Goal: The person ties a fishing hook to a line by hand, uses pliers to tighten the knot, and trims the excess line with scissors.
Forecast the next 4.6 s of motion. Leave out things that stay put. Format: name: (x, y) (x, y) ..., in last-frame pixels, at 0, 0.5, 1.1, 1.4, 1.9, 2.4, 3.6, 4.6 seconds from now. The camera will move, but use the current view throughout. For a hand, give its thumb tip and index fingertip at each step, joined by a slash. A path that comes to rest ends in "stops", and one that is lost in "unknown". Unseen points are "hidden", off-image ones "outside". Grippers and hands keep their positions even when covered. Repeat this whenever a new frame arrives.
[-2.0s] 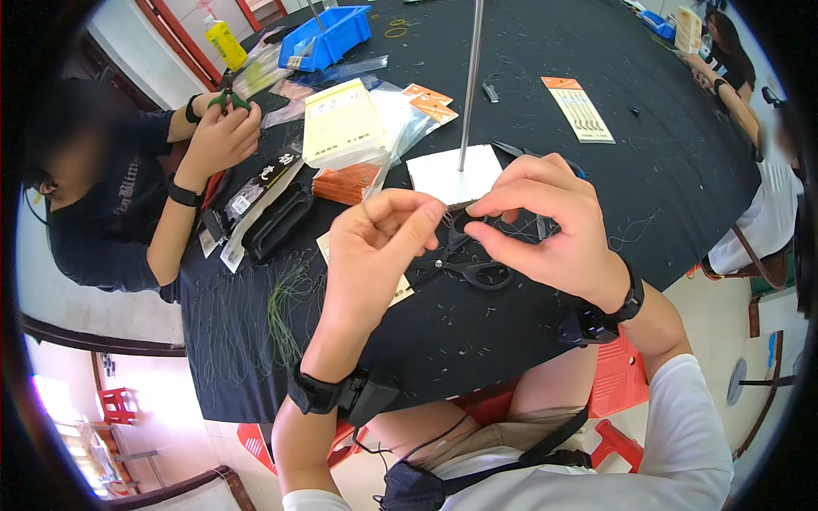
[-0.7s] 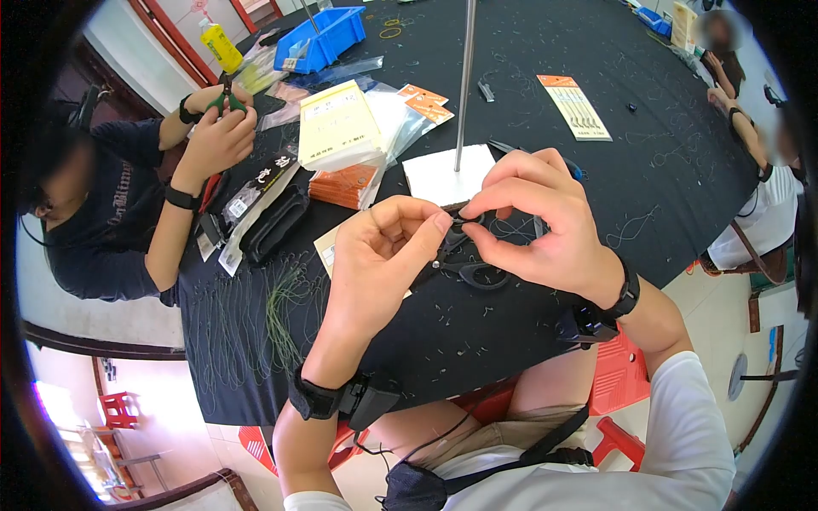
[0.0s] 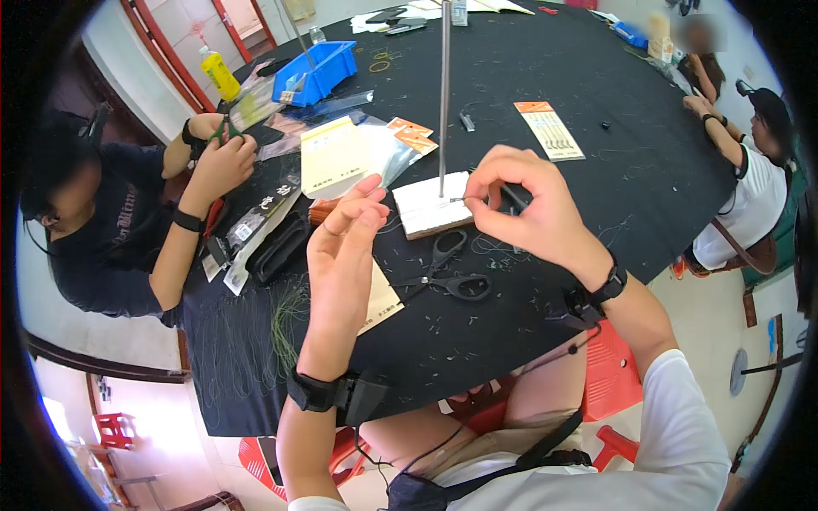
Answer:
thin dark fishing line with hook: (455, 199) (546, 214) (523, 214) (519, 199) (520, 186) (535, 182) (540, 190) (540, 190)
thin dark fishing line with hook: (612, 235) (612, 235) (612, 235) (612, 235) (612, 235) (612, 235) (607, 249) (640, 231)
left hand: (365, 211)/(379, 205) (455, 286)/(468, 242) (441, 256)/(450, 224) (447, 261)/(442, 208) (447, 259)/(448, 216) (438, 254)/(446, 228) (429, 247)/(439, 226) (427, 244)/(439, 230)
right hand: (476, 210)/(481, 202) (558, 211)/(560, 205) (529, 195)/(521, 197) (522, 178)/(514, 182) (519, 160)/(514, 163) (549, 175)/(550, 181) (611, 256)/(603, 238) (656, 203)/(659, 199)

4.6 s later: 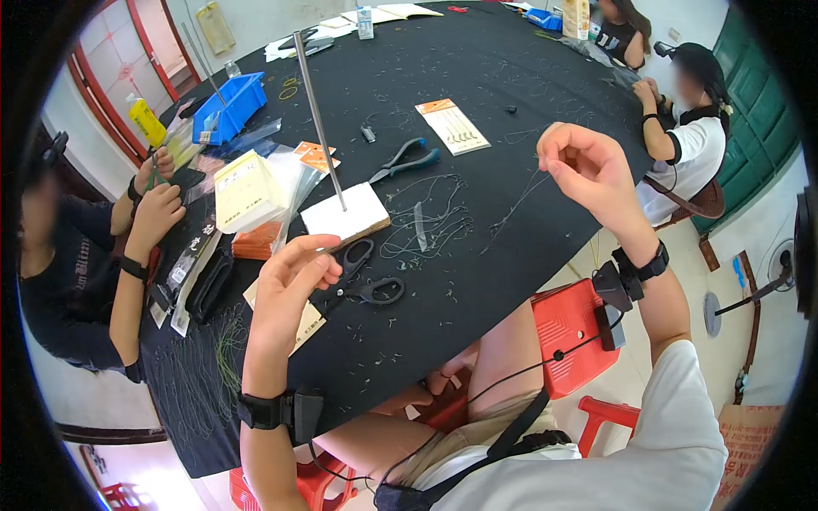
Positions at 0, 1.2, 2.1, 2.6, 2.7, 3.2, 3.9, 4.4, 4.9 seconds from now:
thin dark fishing line with hook: (520, 201) (321, 233) (294, 263) (287, 274) (284, 277) (298, 235) (313, 236) stops
left hand: (323, 256)/(336, 242) (332, 258)/(352, 259) (302, 248)/(320, 232) (289, 241)/(305, 218) (288, 243)/(304, 219) (284, 241)/(292, 222) (320, 247)/(335, 246) stops
right hand: (544, 170)/(547, 165) (334, 202)/(328, 201) (317, 267)/(310, 259) (324, 280)/(312, 272) (324, 282)/(313, 277) (326, 236)/(321, 234) (330, 217)/(321, 215) (330, 215)/(320, 211) (325, 226)/(314, 227)

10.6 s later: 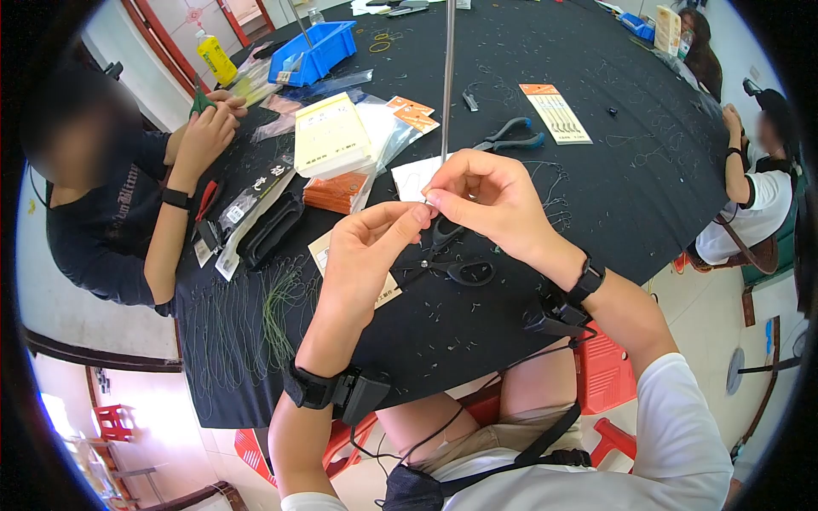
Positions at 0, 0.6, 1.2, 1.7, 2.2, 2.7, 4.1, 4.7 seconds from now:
thin dark fishing line with hook: (427, 203) (425, 201) (428, 213) (430, 218) (430, 216) (427, 217) (417, 212) (411, 240)
left hand: (418, 211)/(428, 211) (418, 213)/(430, 214) (417, 220)/(424, 237) (416, 224)/(424, 241) (415, 220)/(422, 242) (410, 220)/(427, 230) (401, 201)/(414, 204) (383, 208)/(408, 226)
right hand: (434, 198)/(431, 190) (437, 192)/(425, 187) (439, 207)/(431, 205) (441, 221)/(433, 216) (445, 194)/(439, 188) (436, 211)/(436, 205) (432, 229)/(432, 222) (431, 254)/(434, 247)

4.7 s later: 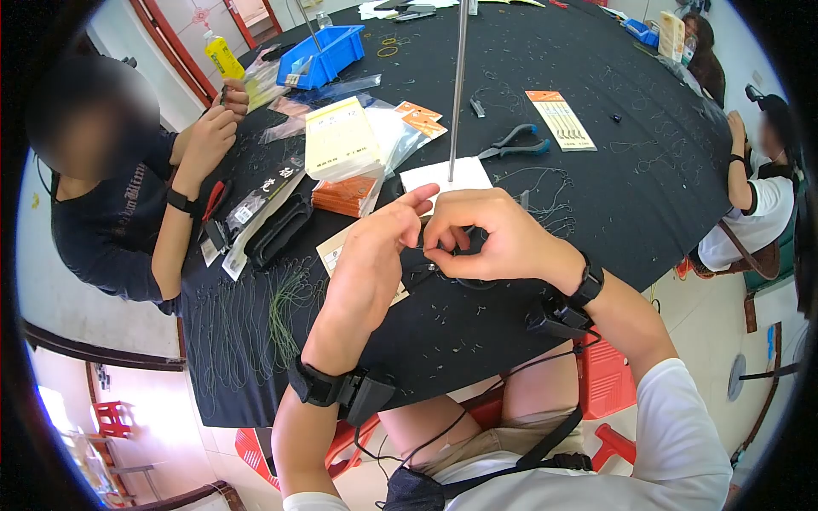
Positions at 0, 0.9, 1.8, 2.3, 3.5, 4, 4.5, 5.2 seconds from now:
thin dark fishing line with hook: (421, 243) (402, 223) (428, 215) (434, 222) (422, 211) (427, 212) (428, 211) (424, 198)
left hand: (395, 210)/(418, 229) (357, 200)/(386, 161) (364, 191)/(377, 147) (435, 228)/(434, 222) (407, 210)/(409, 201) (409, 213)/(412, 209) (414, 212)/(418, 207) (412, 204)/(412, 199)
right hand: (439, 257)/(442, 250) (453, 235)/(459, 226) (456, 225)/(464, 218) (451, 234)/(457, 223) (443, 215)/(445, 200) (443, 223)/(446, 209) (435, 236)/(438, 223) (439, 208)/(438, 204)

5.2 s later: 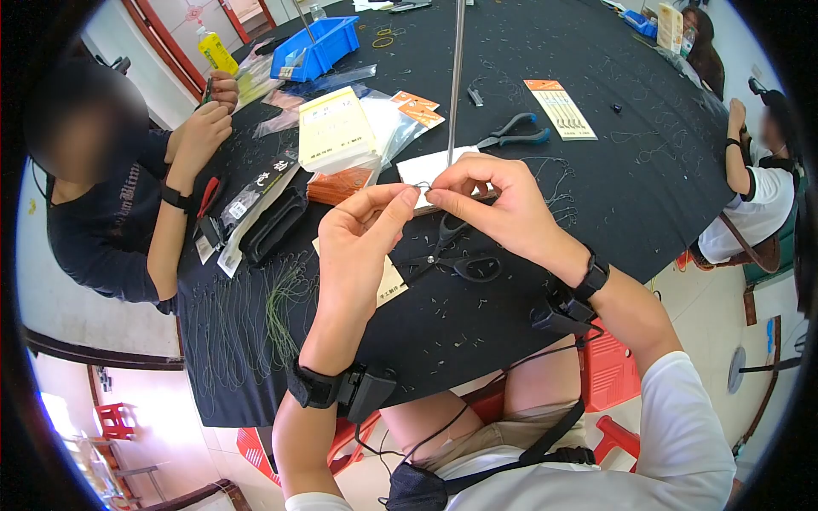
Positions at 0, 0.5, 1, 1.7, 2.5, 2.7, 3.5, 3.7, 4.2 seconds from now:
thin dark fishing line with hook: (422, 188) (423, 196) (428, 196) (428, 196) (425, 204) (430, 199) (438, 221) (438, 220) (432, 215)
left hand: (410, 195)/(410, 189) (414, 197)/(412, 193) (416, 197)/(417, 195) (416, 197)/(414, 194) (413, 197)/(416, 196) (413, 197)/(418, 195) (427, 232)/(423, 224) (426, 230)/(427, 220) (416, 222)/(416, 219)
right hand: (438, 198)/(437, 194) (434, 208)/(439, 202) (442, 200)/(440, 196) (445, 203)/(446, 198) (439, 217)/(443, 210) (443, 213)/(449, 208) (452, 234)/(458, 223) (452, 233)/(461, 221) (452, 219)/(457, 208)

